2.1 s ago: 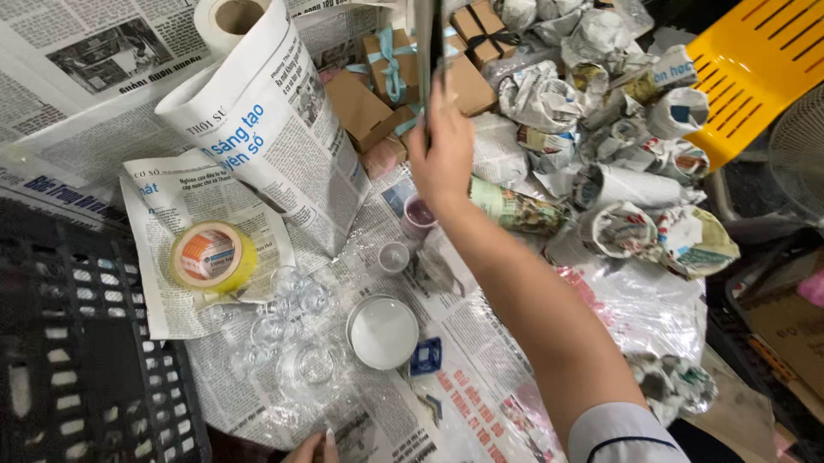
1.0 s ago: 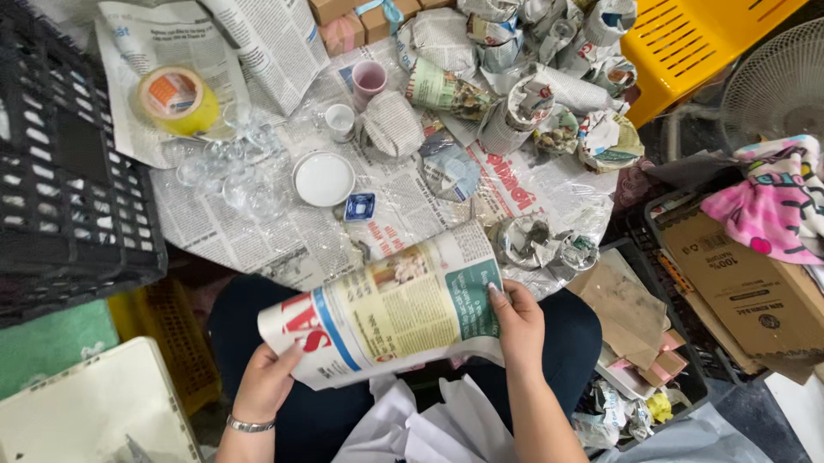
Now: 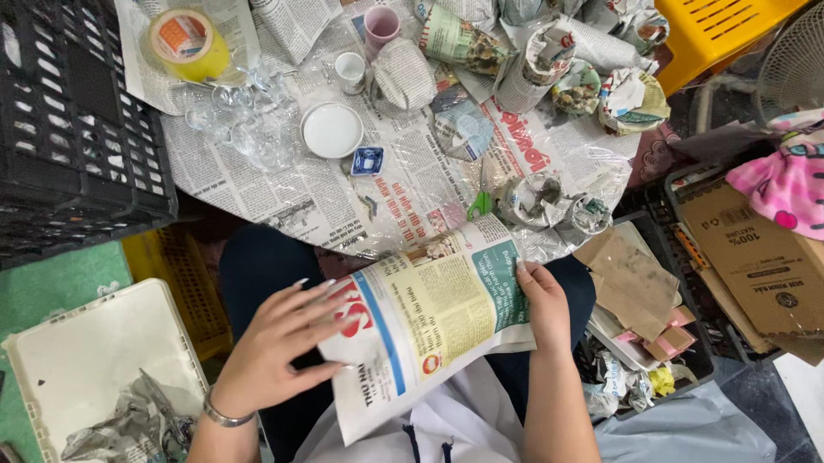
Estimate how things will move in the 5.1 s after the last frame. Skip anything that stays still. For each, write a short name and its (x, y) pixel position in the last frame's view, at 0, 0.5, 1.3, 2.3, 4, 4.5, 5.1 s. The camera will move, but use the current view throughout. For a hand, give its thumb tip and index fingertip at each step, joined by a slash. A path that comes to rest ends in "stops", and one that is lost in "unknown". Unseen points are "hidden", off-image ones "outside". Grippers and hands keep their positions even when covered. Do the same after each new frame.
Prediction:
folded colour newspaper with red masthead: (425, 315) (429, 317) (434, 298) (446, 278) hidden outside outside
left hand: (342, 369)/(349, 323) (428, 407)/(407, 305) (399, 373)/(391, 305) (375, 286)/(370, 272) (274, 348)/(277, 327) (148, 294)/(126, 255) outside
right hand: (520, 269)/(509, 267) (496, 270)/(479, 267) (465, 301)/(462, 257) (503, 307)/(501, 264) outside (399, 178)/(392, 141) (396, 277)/(382, 249)

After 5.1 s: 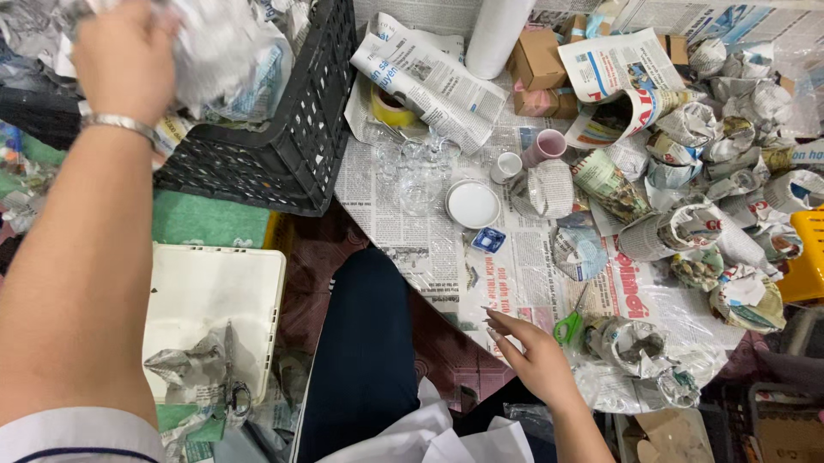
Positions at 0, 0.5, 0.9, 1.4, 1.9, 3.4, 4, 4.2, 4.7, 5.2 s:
heap of crumpled newspaper: (193, 54) (184, 50) (158, 21) (138, 17) (108, 14) (169, 15) outside (150, 9) (160, 11) (158, 19)
crumpled newspaper piece with blue picture: hidden hidden hidden (245, 100) (248, 17) outside (250, 27) (247, 16) hidden hidden
left hand: (172, 28)/(155, 37) (170, 42)/(207, 30) (211, 75)/(192, 58) (144, 37)/(114, 43) (110, 15)/(118, 40) (240, 117)/(237, 113) (153, 142)/(103, 52) (165, 165)/(139, 85) (171, 37)/(153, 51) (214, 159)/(193, 141)
right hand: (497, 341)/(493, 311) (477, 351)/(474, 323) (370, 162)/(362, 127) (267, 59)/(263, 36) outside outside (266, 124)/(266, 48) (277, 68)/(268, 40) (210, 12)/outside (250, 48)/(265, 25)

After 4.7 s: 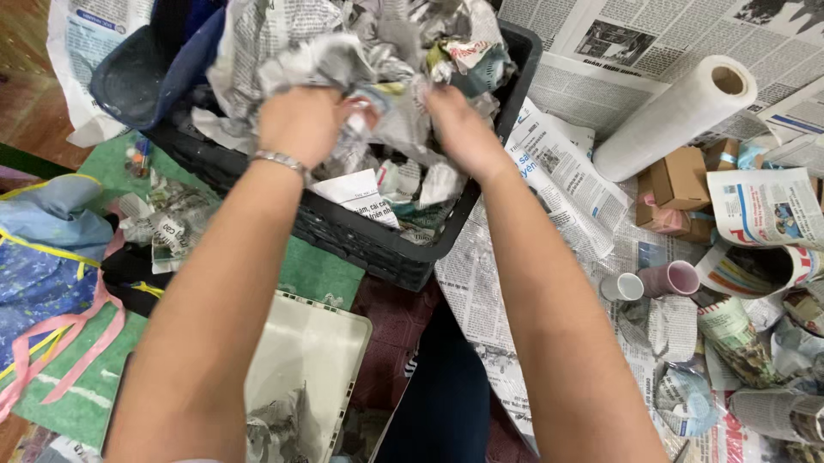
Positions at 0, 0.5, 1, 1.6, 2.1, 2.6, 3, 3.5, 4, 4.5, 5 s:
heap of crumpled newspaper: (360, 90) (358, 97) (372, 106) (348, 94) (367, 105) (395, 104) (376, 107) (391, 102) (400, 108) (390, 118) (395, 119)
black-and-white newspaper sheet: hidden hidden hidden hidden hidden hidden hidden hidden hidden (311, 93) (283, 30)
left hand: (357, 109)/(334, 114) (360, 227)/(340, 200) (318, 72)/(321, 63) (364, 174)/(362, 151) (293, 129)/(251, 57) (383, 145)/(387, 133) (421, 184)/(414, 137) (354, 92)/(321, 16) (370, 114)/(369, 108) (309, 97)/(287, 60) (210, 35)/(213, 54)
right hand: (407, 103)/(428, 83) (419, 130)/(436, 112) (430, 139)/(432, 136) (401, 174)/(393, 102) (425, 179)/(416, 175) (407, 205)/(427, 184) (374, 147)/(377, 87) (400, 137)/(418, 96) (397, 141)/(444, 47) (431, 152)/(391, 110) (429, 152)/(389, 119)

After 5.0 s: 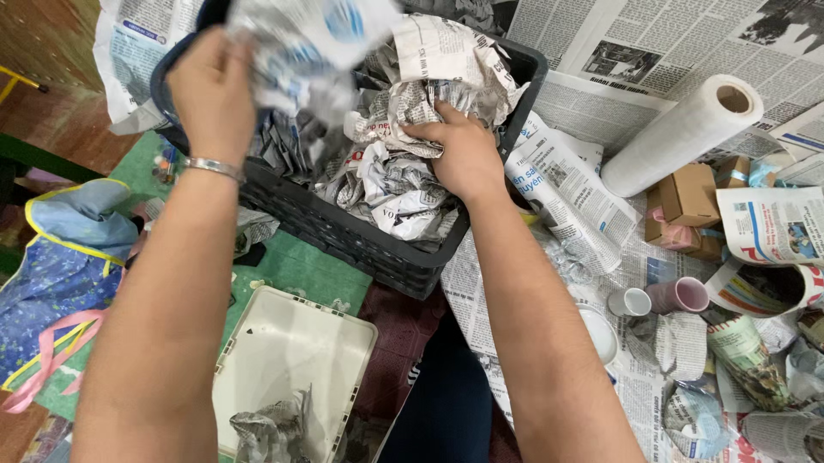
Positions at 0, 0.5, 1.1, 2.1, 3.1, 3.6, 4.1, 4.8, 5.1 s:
heap of crumpled newspaper: (412, 129) (455, 96) (397, 238) hidden hidden hidden hidden hidden hidden
black-and-white newspaper sheet: (309, 45) (356, 98) outside (591, 462) (611, 455) outside (611, 459) (618, 458) (628, 458)
clear glass cup: hidden hidden hidden (529, 304) (529, 304) (529, 304) (523, 307) outside outside
left hand: (242, 50)/(244, 67) (280, 143)/(309, 125) outside/(513, 416) outside outside (559, 359)/(577, 330) (534, 336)/(522, 333) outside outside
right hand: (445, 160)/(407, 128) (419, 163)/(420, 114) outside outside (589, 454)/(615, 425) (598, 455)/(626, 434) (594, 452)/(625, 432) outside outside

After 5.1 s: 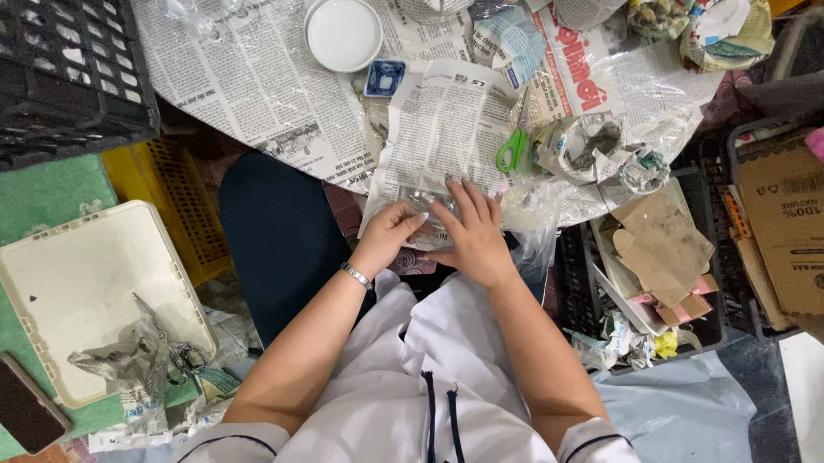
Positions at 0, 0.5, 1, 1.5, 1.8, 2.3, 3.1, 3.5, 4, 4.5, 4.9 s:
black-and-white newspaper sheet: (440, 152) (443, 147) (449, 148) (449, 138) (445, 143) (439, 127) (443, 123) (439, 107) (434, 101) (429, 95) (409, 125)
clear glass cup: (427, 210) (428, 199) (441, 197) (444, 183) (444, 168) hidden hidden hidden hidden hidden hidden
left hand: (423, 214)/(424, 220) (412, 220)/(423, 187) (430, 231)/(433, 171) (431, 212)/(436, 156) (436, 192)/(435, 147) (438, 173)/(437, 134) (429, 188)/(430, 131) (419, 156)/(424, 106) (414, 143)/(426, 70) (413, 85)/(426, 27) (425, 190)/(405, 152)
right hand: (430, 260)/(429, 198) (438, 264)/(441, 178) (461, 223)/(446, 170) (466, 205)/(443, 157) (466, 188)/(464, 146) (451, 200)/(443, 143) (452, 159)/(441, 112) (448, 163)/(450, 99) (447, 139)/(439, 71) (434, 136)/(441, 61) (414, 173)/(443, 122)

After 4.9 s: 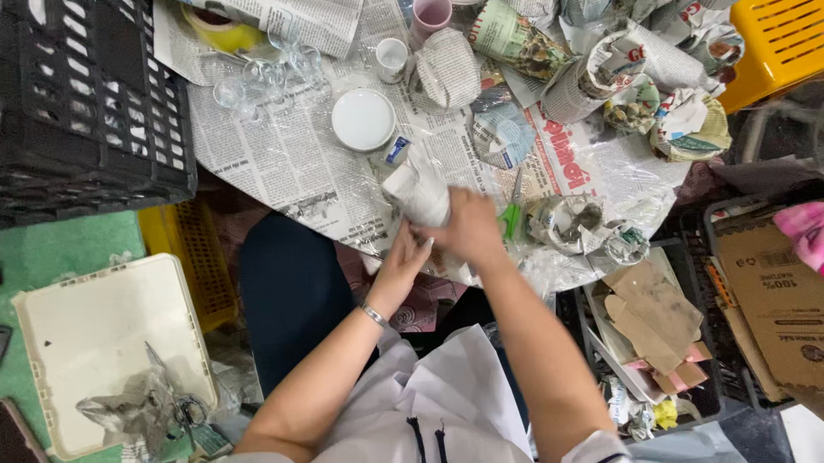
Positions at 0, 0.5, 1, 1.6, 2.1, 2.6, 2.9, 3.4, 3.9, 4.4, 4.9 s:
black-and-white newspaper sheet: (418, 190) (477, 314) (482, 397) (457, 383) (477, 445) (459, 376) (460, 370) (464, 371) (460, 338) (398, 255) (418, 227)
left hand: (431, 246)/(413, 212) (469, 403)/(451, 275) (463, 446)/(481, 339) (461, 450)/(481, 381) outside/(488, 424) (457, 414)/(456, 327) (458, 407)/(457, 326) (460, 409)/(469, 329) (461, 377)/(454, 310) (431, 272)/(445, 245) (444, 261)/(464, 249)
right hand: (421, 231)/(448, 188) (463, 375)/(481, 287) (490, 399)/(521, 357) (491, 440)/(489, 415) (514, 425)/(477, 410) (486, 436)/(496, 387) (476, 394)/(491, 378) (449, 419)/(445, 388) (445, 375)/(467, 355) (439, 311)/(482, 255) (432, 268)/(445, 229)

